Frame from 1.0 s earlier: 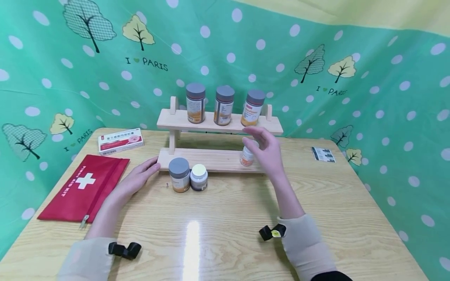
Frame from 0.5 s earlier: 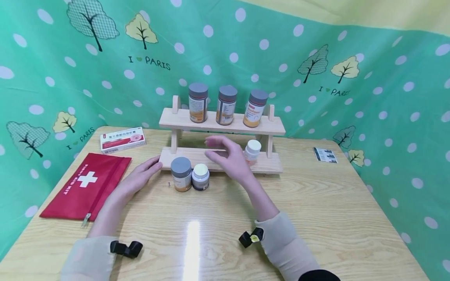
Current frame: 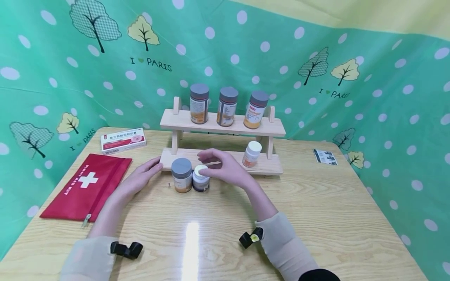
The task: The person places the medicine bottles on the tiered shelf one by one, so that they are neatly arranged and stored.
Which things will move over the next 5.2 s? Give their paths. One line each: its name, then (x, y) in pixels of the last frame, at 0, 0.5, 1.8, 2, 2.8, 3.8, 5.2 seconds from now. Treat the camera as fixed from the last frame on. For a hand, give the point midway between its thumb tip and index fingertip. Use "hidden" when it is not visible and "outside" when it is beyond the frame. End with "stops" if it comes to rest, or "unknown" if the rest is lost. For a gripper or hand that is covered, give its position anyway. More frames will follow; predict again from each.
dark medicine bottle with white cap: (201, 179) (201, 179) (202, 178) (202, 177) (209, 165) (224, 154) (225, 154)
right hand: (196, 164) (193, 173) (195, 173) (195, 172) (204, 158) (219, 145) (219, 143)

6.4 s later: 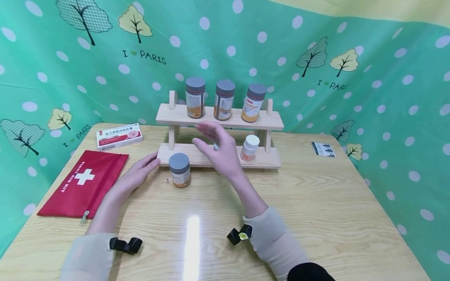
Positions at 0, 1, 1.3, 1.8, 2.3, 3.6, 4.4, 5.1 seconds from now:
short gray-capped bottle with orange label: (180, 170) (180, 170) (180, 170) (180, 168) (181, 159) (191, 146) (192, 144) (193, 143)
right hand: (193, 132) (169, 161) (170, 163) (170, 159) (173, 148) (183, 134) (185, 133) (195, 127)

